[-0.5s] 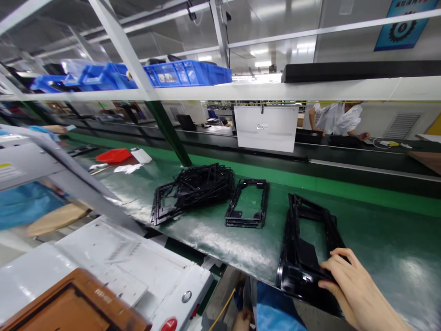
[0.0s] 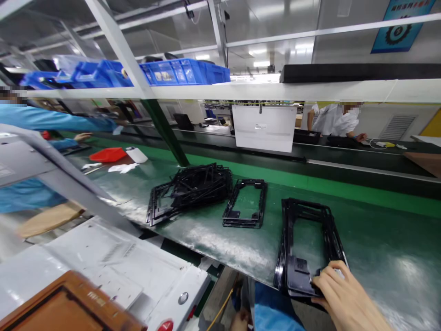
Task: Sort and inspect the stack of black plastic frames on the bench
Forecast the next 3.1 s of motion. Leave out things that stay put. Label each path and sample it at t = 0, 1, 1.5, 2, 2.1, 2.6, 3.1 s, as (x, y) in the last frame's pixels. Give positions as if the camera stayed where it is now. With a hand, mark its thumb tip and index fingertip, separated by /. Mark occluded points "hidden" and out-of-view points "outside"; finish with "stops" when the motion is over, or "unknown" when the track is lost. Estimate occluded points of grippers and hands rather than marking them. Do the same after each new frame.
stack of black plastic frames: (310, 248) (313, 238) (317, 235) (310, 240) (308, 244) (308, 250) (312, 245)
right hand: (319, 287)/(318, 295) (319, 272)/(315, 263) (328, 270)/(323, 262) (316, 277)/(312, 270) (312, 280)/(308, 275) (307, 307)/(305, 285) (318, 288)/(324, 284)

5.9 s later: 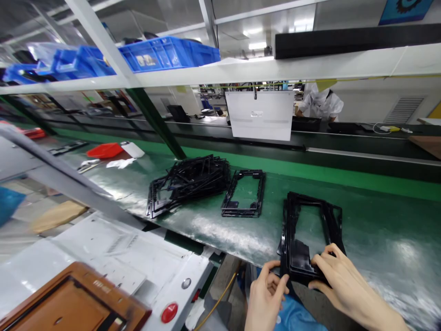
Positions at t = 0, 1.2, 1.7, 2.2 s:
stack of black plastic frames: (311, 237) (311, 238) (316, 228) (311, 240)
right hand: (315, 276)/(316, 274) (316, 278)/(320, 278) (327, 260)/(335, 261) (318, 287)/(319, 283)

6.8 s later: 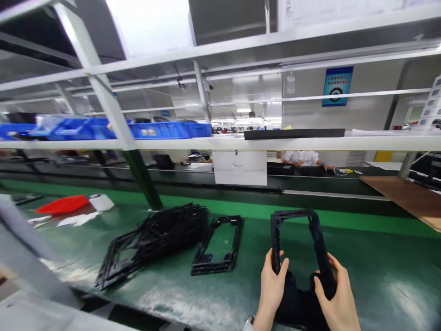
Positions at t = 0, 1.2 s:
stack of black plastic frames: (300, 267) (299, 254)
left hand: (284, 256)/(276, 249) (281, 243)/(282, 245)
right hand: (318, 273)/(327, 255) (309, 255)/(307, 252)

